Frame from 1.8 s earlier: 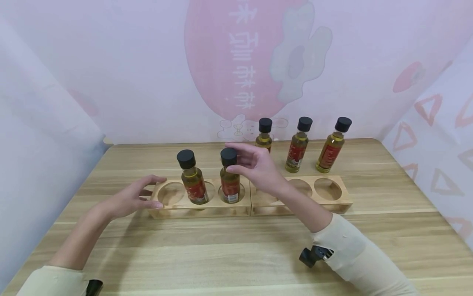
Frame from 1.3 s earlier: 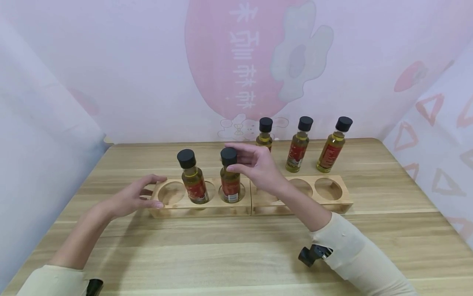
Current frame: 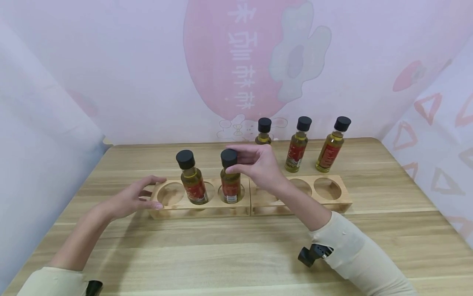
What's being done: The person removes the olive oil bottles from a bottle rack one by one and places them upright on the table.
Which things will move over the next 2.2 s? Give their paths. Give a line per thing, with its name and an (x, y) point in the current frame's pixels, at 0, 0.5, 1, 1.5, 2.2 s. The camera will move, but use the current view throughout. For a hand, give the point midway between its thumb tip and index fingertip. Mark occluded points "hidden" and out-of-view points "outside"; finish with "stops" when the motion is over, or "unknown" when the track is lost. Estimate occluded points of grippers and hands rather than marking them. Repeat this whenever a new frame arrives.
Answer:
olive oil bottle with black cap and red label: (231, 178) (231, 177) (231, 173) (232, 164) (232, 155)
right hand: (218, 159) (218, 157) (220, 151) (223, 143) (223, 135)

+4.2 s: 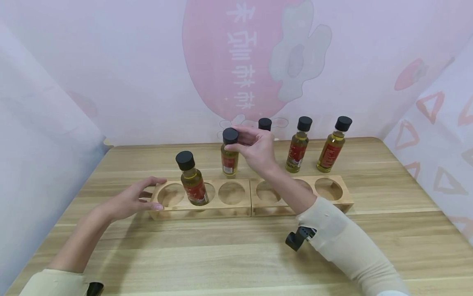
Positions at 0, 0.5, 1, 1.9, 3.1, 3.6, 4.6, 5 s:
right hand: (219, 137) (217, 137) (215, 136) (212, 133) (216, 130) (221, 133) (201, 155) (191, 159)

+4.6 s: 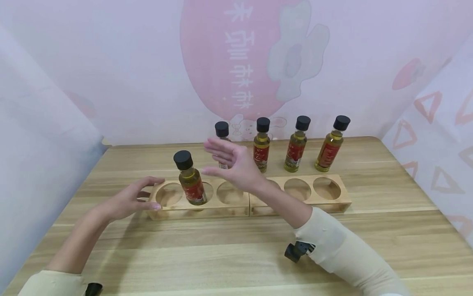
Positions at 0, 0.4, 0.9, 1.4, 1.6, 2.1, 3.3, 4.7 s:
olive oil bottle with black cap and red label: (190, 178) (190, 178) (190, 178) (190, 178) (190, 178) (191, 179) (190, 179) (192, 157)
right hand: (199, 154) (189, 158) (183, 160) (179, 160) (179, 159) (177, 162) (176, 161) (181, 138)

